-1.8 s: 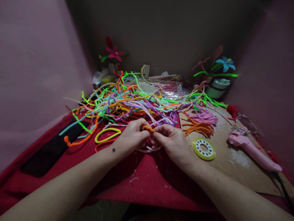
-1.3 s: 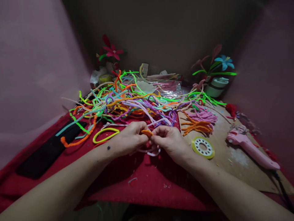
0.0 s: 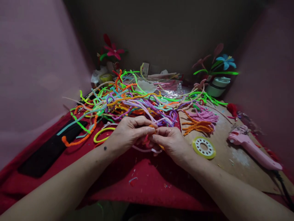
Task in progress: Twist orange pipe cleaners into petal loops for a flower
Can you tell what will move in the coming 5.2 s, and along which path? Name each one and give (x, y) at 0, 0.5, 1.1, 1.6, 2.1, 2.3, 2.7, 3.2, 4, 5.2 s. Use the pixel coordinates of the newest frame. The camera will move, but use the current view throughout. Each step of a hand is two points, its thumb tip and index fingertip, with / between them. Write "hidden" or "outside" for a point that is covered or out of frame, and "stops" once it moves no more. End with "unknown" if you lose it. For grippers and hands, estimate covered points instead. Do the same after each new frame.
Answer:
orange pipe cleaner petal: (153, 128) (153, 129) (155, 127) (163, 122) (165, 120) (164, 121) (168, 121) (172, 118) (170, 118) (160, 125)
left hand: (155, 129)/(155, 130) (155, 127)/(152, 133) (149, 116)/(150, 123) (157, 129)/(153, 135) (160, 127)/(159, 128) (166, 131)/(166, 137) (166, 141)/(158, 146) (164, 136)/(157, 143) (162, 131)/(158, 125) (161, 130)/(159, 134)
right hand: (148, 136)/(151, 142) (148, 136)/(150, 144) (150, 132)/(153, 140) (158, 125)/(160, 129) (162, 120)/(164, 123) (160, 123)/(162, 126) (164, 120)/(163, 123) (168, 116)/(171, 122) (167, 117)/(170, 126) (162, 121)/(161, 127)

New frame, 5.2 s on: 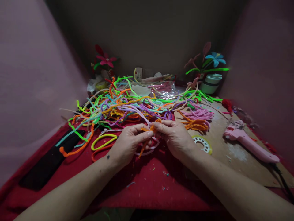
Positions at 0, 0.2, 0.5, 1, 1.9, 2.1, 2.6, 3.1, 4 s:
orange pipe cleaner petal: (153, 128) (152, 129) (135, 118) (150, 126) (151, 132) (151, 129) (151, 127) stops
left hand: (154, 133)/(152, 137) (154, 138)/(152, 142) (139, 124)/(136, 129) (151, 134)/(149, 139) (154, 139)/(151, 146) (154, 136)/(149, 142) (152, 132)/(151, 139) (152, 132)/(150, 134) (154, 132)/(151, 134)
right hand: (154, 124)/(153, 130) (152, 129)/(152, 136) (153, 123)/(147, 131) (150, 130)/(146, 125) (151, 130)/(149, 135) (152, 125)/(150, 131) (153, 125)/(151, 129) (151, 129)/(151, 131) (153, 129)/(152, 129)

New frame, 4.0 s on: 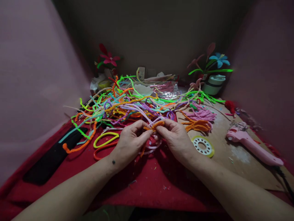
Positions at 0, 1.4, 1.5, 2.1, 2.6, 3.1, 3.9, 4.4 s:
left hand: (156, 132)/(153, 133) (155, 132)/(152, 135) (155, 132)/(152, 135) (156, 132)/(152, 135) (156, 132)/(152, 136) (154, 133)/(152, 136) (155, 135)/(152, 139) (157, 137)/(153, 140)

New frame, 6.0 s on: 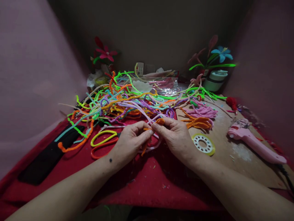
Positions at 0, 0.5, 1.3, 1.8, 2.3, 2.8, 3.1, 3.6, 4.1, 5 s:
left hand: (155, 132)/(151, 136) (154, 130)/(150, 131) (151, 132)/(152, 131) (153, 131)/(150, 140) (148, 135)/(147, 141) (149, 133)/(148, 139) (153, 133)/(151, 139) (151, 130)/(153, 141) (153, 133)/(154, 139) (154, 134)/(154, 139)

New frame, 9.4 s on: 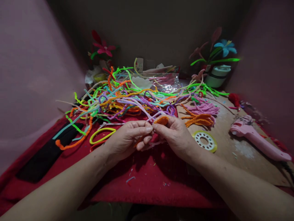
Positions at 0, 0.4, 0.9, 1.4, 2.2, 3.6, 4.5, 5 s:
orange pipe cleaner petal: (158, 122) (157, 120) (156, 122) (156, 122) (157, 121) (157, 119) (157, 116) (165, 106)
left hand: (153, 129)/(150, 135) (150, 127)/(150, 135) (151, 130)/(148, 135) (150, 133)/(151, 136) (153, 129)/(156, 139) (148, 130)/(148, 134) (153, 128)/(149, 133) (163, 119)/(158, 122)
right hand: (152, 124)/(153, 129) (153, 124)/(153, 127) (152, 126)/(150, 127) (153, 126)/(151, 127) (154, 125)/(154, 128) (155, 120)/(153, 125) (159, 116)/(154, 115) (159, 120)/(152, 122)

